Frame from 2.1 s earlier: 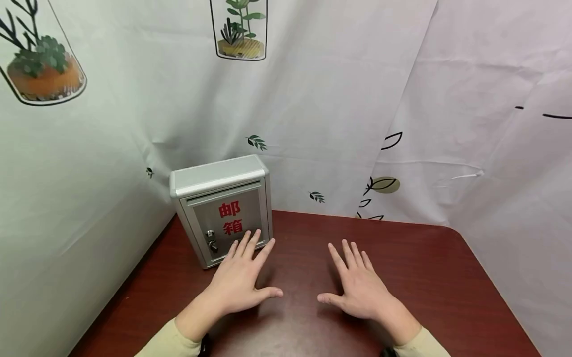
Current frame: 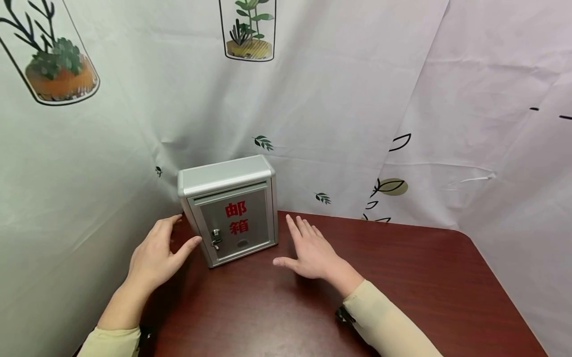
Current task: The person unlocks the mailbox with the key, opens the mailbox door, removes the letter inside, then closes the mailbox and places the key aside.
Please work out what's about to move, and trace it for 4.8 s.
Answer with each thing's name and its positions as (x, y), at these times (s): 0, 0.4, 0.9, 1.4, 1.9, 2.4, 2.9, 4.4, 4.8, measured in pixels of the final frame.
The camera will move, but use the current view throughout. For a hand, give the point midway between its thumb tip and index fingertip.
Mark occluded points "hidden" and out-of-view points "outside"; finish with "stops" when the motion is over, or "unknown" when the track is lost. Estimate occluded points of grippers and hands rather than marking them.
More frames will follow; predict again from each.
silver metal mailbox: (230, 210) (230, 210) (230, 210) (230, 210) (230, 210) (230, 210) (234, 210) (273, 212) (289, 213)
keys with black heads: (216, 240) (216, 240) (216, 240) (216, 240) (216, 240) (216, 240) (218, 240) (251, 239) (265, 239)
left hand: (181, 229) (183, 228) (186, 229) (190, 228) (190, 228) (191, 228) (194, 227) (231, 224) (247, 224)
right hand: (276, 239) (272, 228) (269, 218) (267, 212) (268, 211) (270, 210) (272, 210) (309, 218) (324, 221)

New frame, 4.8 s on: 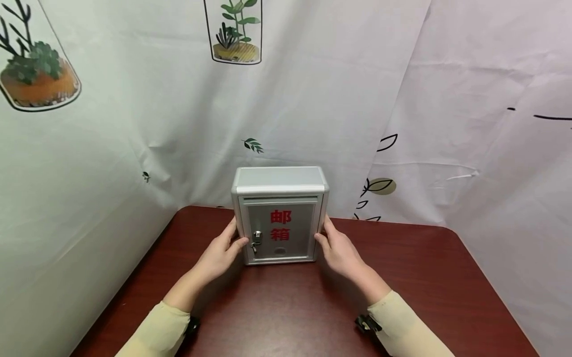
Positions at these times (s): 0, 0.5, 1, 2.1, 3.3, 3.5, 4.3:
silver metal mailbox: (281, 215) (298, 216) (311, 218) (317, 217) stops
keys with black heads: (256, 242) (272, 242) (283, 241) (288, 241) stops
left hand: (238, 227) (254, 225) (267, 225) (271, 224) stops
right hand: (316, 222) (332, 227) (344, 230) (351, 230) (339, 254) (329, 254) (292, 245)

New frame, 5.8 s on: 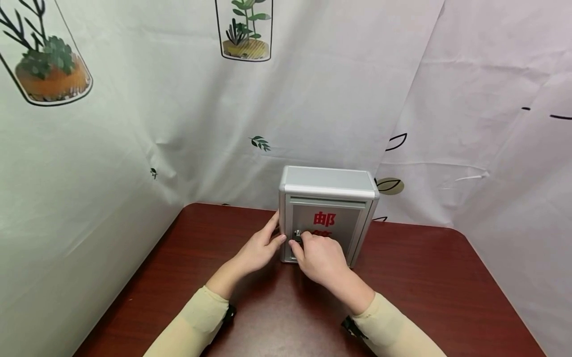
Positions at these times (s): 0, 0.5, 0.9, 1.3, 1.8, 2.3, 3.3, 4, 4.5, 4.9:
keys with black heads: (298, 238) (297, 238) (298, 238) (298, 238) (298, 237) (297, 238) (293, 244) (293, 249) (296, 257) (299, 264)
right hand: (295, 247) (293, 244) (292, 244) (292, 242) (290, 247) (287, 244) (284, 245) (286, 250) (289, 258) (293, 266)

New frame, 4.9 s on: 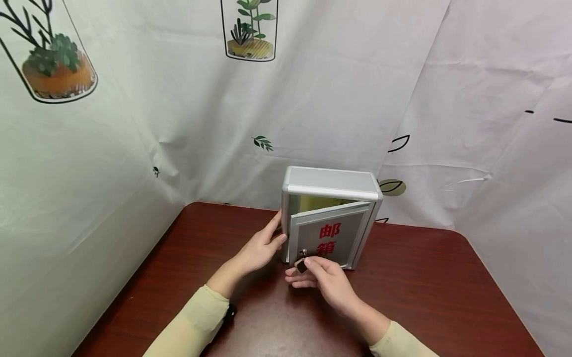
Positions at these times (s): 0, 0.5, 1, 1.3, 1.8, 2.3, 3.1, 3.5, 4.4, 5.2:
keys with black heads: (301, 265) (308, 274) (319, 284) (329, 292) (346, 301) (363, 307) (375, 309) stops
left hand: (281, 224) (281, 224) (281, 224) (280, 224) (281, 224) (281, 225) (280, 224) (272, 212) (301, 234) (308, 225)
right hand: (295, 267) (301, 277) (312, 288) (321, 295) (340, 306) (357, 311) (370, 315) stops

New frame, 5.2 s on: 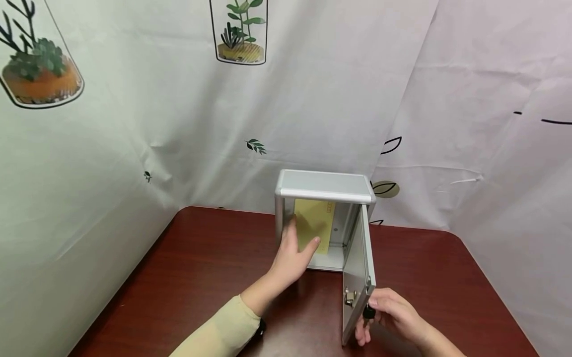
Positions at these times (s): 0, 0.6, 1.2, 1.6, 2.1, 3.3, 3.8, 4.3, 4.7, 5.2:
yellow envelope: (314, 225) (314, 225) (315, 226) (317, 227) (322, 233) (315, 246) (294, 251) (261, 242) (242, 232) (226, 229)
left hand: (302, 229) (299, 223) (300, 224) (302, 226) (304, 234) (293, 250) (276, 253) (245, 245) (227, 233) (210, 228)

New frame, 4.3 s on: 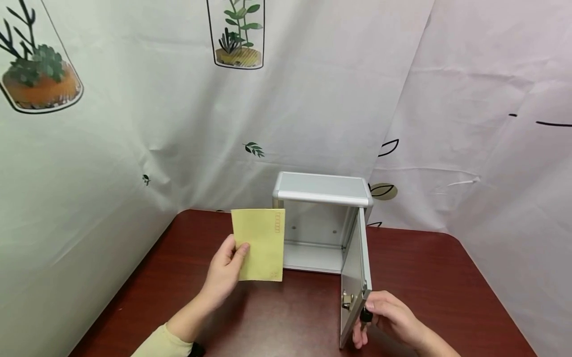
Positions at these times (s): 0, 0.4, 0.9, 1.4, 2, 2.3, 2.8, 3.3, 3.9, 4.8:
yellow envelope: (259, 245) (241, 235) (224, 231) (220, 236) (213, 241) (212, 245) (213, 249) (212, 251) stops
left hand: (243, 248) (225, 236) (208, 231) (204, 236) (197, 241) (196, 245) (195, 250) (192, 250) (186, 251) (219, 234)

